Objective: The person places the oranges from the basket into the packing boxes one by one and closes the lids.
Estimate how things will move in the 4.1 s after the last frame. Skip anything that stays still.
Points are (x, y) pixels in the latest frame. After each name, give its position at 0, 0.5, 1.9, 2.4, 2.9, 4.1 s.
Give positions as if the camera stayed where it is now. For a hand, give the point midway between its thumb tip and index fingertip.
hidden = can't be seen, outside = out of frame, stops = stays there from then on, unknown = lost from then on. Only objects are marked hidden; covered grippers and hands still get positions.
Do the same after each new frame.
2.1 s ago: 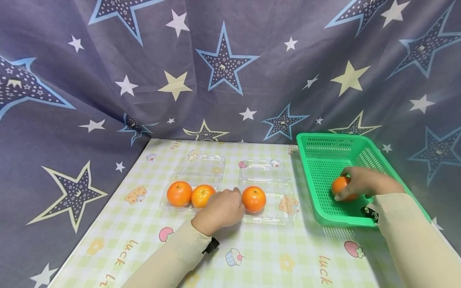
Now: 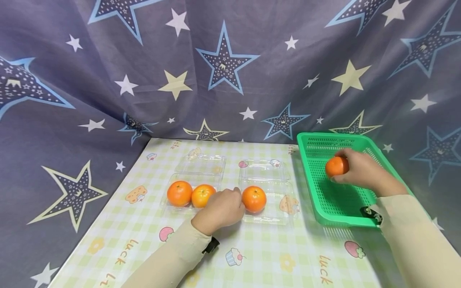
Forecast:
orange: (337, 168) (338, 161) (328, 156) (322, 158) (315, 158) (301, 170)
right hand: (325, 168) (326, 160) (312, 157) (304, 156) (299, 157) (283, 169)

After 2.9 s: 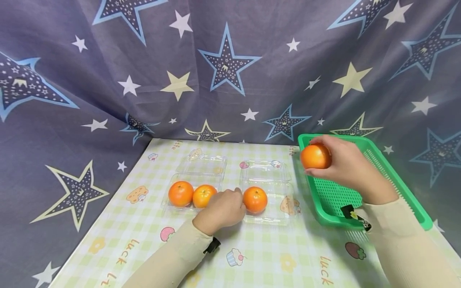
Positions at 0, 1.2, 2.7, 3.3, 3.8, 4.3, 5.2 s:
orange: (316, 158) (302, 171) (289, 184) (286, 190) (284, 193) (281, 194) (277, 199)
right hand: (300, 158) (284, 169) (273, 183) (269, 190) (268, 193) (266, 195) (263, 201)

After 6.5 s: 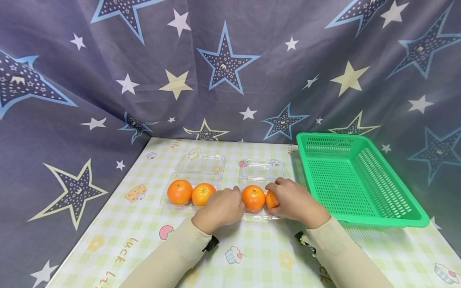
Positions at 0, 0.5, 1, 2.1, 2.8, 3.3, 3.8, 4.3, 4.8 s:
left hand: (233, 201) (233, 201) (233, 200) (232, 189) (207, 169) (193, 164) (184, 162) (176, 160) (174, 165)
right hand: (261, 200) (262, 200) (262, 201) (259, 198) (236, 181) (224, 174) (222, 170) (220, 172) (217, 172)

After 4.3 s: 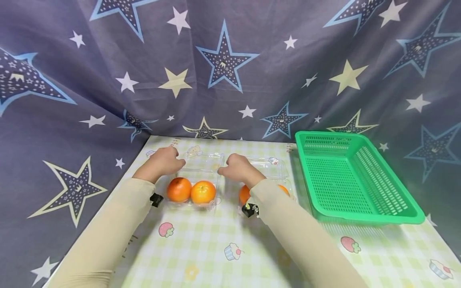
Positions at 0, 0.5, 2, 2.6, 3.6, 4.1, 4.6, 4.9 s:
left hand: (176, 158) (173, 163) (174, 166) (173, 159) (170, 150) stops
right hand: (219, 170) (216, 171) (214, 169) (217, 162) (218, 154) (217, 153) (217, 155) (217, 157)

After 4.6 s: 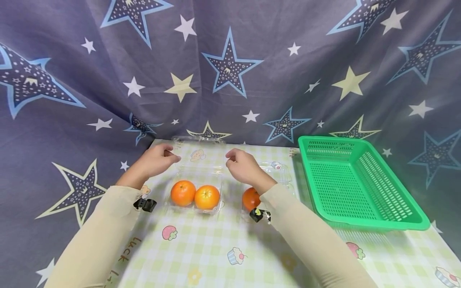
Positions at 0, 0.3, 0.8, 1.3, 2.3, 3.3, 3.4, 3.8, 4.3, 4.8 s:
clear plastic clamshell box: (197, 181) (197, 181) (197, 182) (197, 185) (196, 188) (196, 191) stops
left hand: (173, 151) (172, 153) (169, 156) (165, 159) (161, 168) (160, 182) (160, 183) (162, 187) (162, 191) (161, 192)
right hand: (221, 158) (221, 160) (221, 162) (218, 164) (215, 177) (213, 191) (213, 192) (211, 195) stops

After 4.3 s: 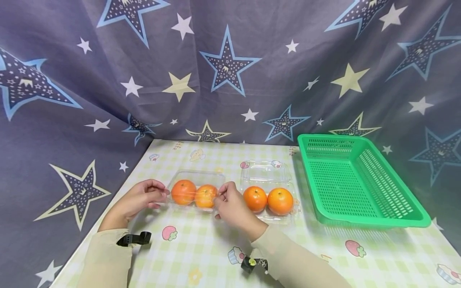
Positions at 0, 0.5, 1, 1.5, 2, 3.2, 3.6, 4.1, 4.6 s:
left hand: (161, 191) (160, 192) (159, 195) (161, 200) (161, 204) stops
right hand: (211, 195) (212, 197) (210, 201) (211, 203) (206, 207) stops

